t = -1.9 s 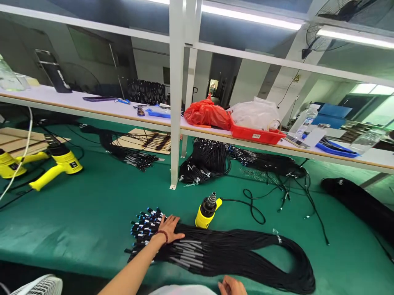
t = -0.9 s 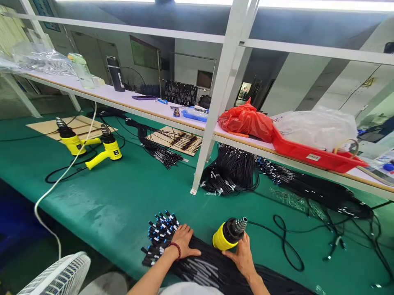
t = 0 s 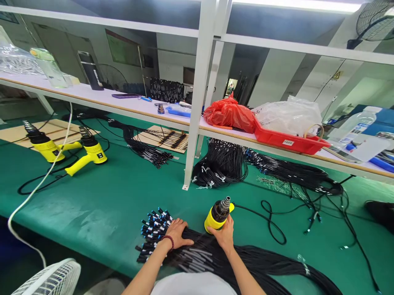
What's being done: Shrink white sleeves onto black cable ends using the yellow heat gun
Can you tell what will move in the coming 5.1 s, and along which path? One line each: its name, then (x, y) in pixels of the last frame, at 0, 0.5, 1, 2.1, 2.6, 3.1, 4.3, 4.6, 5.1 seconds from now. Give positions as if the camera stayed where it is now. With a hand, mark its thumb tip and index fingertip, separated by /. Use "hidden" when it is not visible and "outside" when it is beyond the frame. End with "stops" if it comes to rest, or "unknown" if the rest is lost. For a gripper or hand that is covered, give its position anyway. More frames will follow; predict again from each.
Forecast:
black cable with white sleeve and blue tip: hidden hidden hidden hidden (225, 230) (228, 209) (230, 199) stops
left hand: (193, 243)/(188, 228) (184, 239)/(185, 225) (189, 229)/(194, 226) (200, 260)/(201, 264) (221, 231)/(225, 235) (222, 207)/(215, 212) (221, 190)/(215, 202) stops
right hand: (209, 226)/(219, 212) (213, 234)/(219, 215) (219, 239)/(217, 243) (257, 253)/(250, 242) (237, 232)/(239, 241) (238, 211)/(239, 219) (236, 199)/(239, 205) stops

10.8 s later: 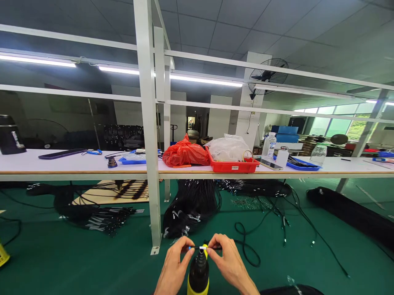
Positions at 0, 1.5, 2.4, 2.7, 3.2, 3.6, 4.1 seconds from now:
left hand: (194, 246)/(194, 251) (194, 243)/(190, 261) (192, 242)/(189, 260) (194, 243)/(190, 257) (192, 242)/(189, 258) (194, 243)/(191, 257) (194, 245)/(193, 251)
right hand: (210, 248)/(211, 251) (210, 244)/(213, 259) (210, 247)/(212, 256) (211, 246)/(211, 254) stops

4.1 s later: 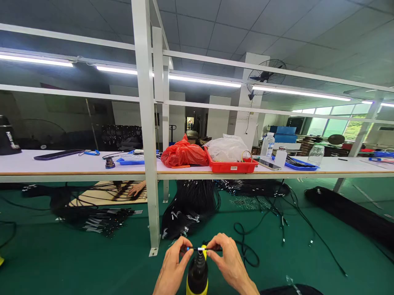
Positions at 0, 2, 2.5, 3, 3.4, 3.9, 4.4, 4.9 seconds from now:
black cable with white sleeve and blue tip: (201, 249) hidden (193, 267) (196, 264) (200, 257) (201, 253) (200, 250) (200, 248)

